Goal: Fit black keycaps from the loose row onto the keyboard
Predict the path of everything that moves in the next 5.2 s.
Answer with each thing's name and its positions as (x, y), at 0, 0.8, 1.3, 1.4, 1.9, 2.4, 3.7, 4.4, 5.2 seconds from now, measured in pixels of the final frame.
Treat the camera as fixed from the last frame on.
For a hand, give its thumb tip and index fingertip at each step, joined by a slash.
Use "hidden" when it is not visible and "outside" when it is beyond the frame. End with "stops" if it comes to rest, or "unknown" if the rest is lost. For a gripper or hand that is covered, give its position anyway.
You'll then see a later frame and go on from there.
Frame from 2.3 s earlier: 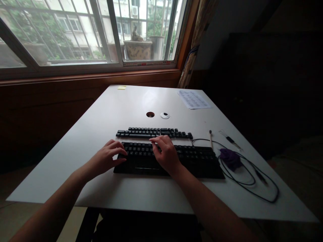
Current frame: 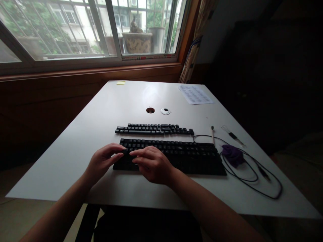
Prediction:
black keycap: (126, 152) (126, 152) (125, 153) (125, 153) (124, 153) (126, 154) (126, 153) (129, 154) (134, 156)
left hand: (123, 153)/(125, 151) (123, 154)/(125, 151) (124, 155)/(125, 152) (123, 154)/(125, 152) (123, 155)/(124, 152) (124, 156)/(125, 153) (125, 155)/(127, 153) (128, 157)/(129, 154) (132, 159)/(134, 155)
right hand: (140, 165)/(132, 165) (139, 166)/(132, 167) (138, 166)/(131, 167) (138, 167)/(131, 168) (144, 157)/(137, 155) (145, 156)/(137, 154) (142, 159)/(135, 157) (135, 161)/(129, 153) (139, 161)/(139, 160)

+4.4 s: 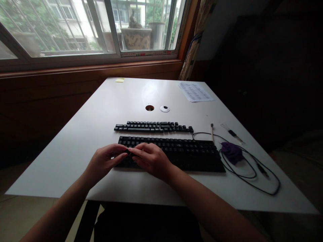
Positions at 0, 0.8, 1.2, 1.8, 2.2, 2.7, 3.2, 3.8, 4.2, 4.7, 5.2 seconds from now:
black keycap: (128, 151) (133, 154) (124, 151) (125, 151) (126, 152) (120, 151) stops
left hand: (127, 154)/(128, 151) (131, 156)/(133, 153) (123, 154)/(124, 150) (124, 153)/(126, 150) (124, 154)/(126, 151) (117, 150)/(120, 141) stops
right hand: (135, 159)/(128, 151) (138, 158)/(138, 157) (142, 150)/(140, 150) (141, 152)/(138, 152) (140, 153)/(137, 153) (133, 163)/(129, 155) (132, 169)/(124, 159) (131, 169)/(127, 162) (131, 169)/(128, 164) (132, 169)/(125, 159) (133, 170)/(126, 161)

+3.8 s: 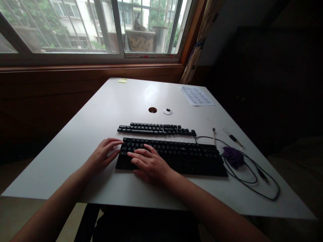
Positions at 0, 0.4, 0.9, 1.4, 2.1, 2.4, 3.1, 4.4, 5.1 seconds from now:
left hand: (119, 151)/(123, 143) (119, 151)/(124, 143) (120, 150)/(124, 143) (119, 150)/(124, 143) (119, 150)/(124, 143) (119, 150)/(124, 143) (119, 150)/(124, 143) (132, 123)/(131, 123) (130, 124)/(131, 124)
right hand: (135, 172)/(131, 164) (135, 172)/(132, 167) (135, 171)/(129, 161) (136, 172)/(130, 163) (136, 171)/(130, 163) (137, 171)/(129, 164) (137, 180)/(133, 181) (136, 179)/(135, 177) (135, 179)/(136, 178)

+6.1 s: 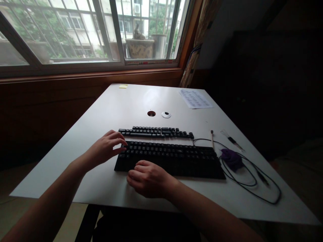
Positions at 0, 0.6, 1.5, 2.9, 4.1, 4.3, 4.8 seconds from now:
black keycap: (125, 147) (126, 151) (130, 156) (128, 156) (136, 161) stops
purple cloth: (232, 159) (232, 159) (232, 159) (229, 156) (138, 161) stops
left hand: (125, 148)/(126, 146) (125, 153)/(127, 151) (128, 157)/(130, 155) (127, 159)/(128, 154) (135, 166)/(135, 161) stops
right hand: (132, 182)/(134, 182) (136, 175)/(132, 174) (138, 165)/(130, 157) (225, 155)/(227, 152) (141, 164)/(138, 161) (140, 166)/(137, 161) (144, 166)/(139, 164)

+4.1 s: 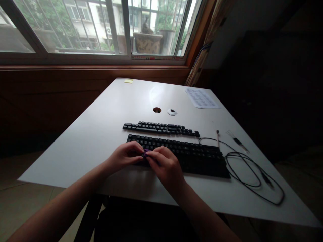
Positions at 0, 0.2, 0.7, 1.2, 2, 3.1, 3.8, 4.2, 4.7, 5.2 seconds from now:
black keycap: (144, 155) (144, 155) (144, 153) (145, 155) (142, 154) (145, 157) (140, 149) (135, 148) (138, 150) (137, 150)
purple cloth: (147, 154) (147, 154) (148, 155) (149, 152) (142, 161) (150, 153) (157, 157) (192, 159) (201, 161) (202, 161)
left hand: (143, 159)/(142, 155) (143, 159)/(141, 156) (143, 158)/(141, 154) (144, 159)/(144, 156) (141, 157)/(141, 153) (144, 159)/(145, 155) (139, 151)/(140, 147) (133, 149)/(134, 147) (136, 151)/(138, 150) (135, 152)/(139, 147)
right hand: (149, 158)/(145, 155) (148, 159)/(144, 154) (151, 160)/(146, 158) (152, 158)/(149, 155) (146, 166)/(140, 166) (151, 161)/(147, 156) (164, 157)/(161, 154) (204, 156)/(204, 152) (214, 158)/(214, 155) (216, 158)/(215, 155)

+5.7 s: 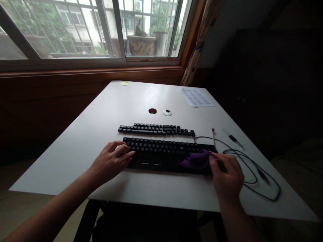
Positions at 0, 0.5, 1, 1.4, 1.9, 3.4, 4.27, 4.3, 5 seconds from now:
left hand: (128, 158)/(136, 154) (130, 157)/(136, 155) (131, 157)/(134, 157) (131, 153)/(135, 143) (130, 152)/(135, 143) (126, 157)/(133, 156) stops

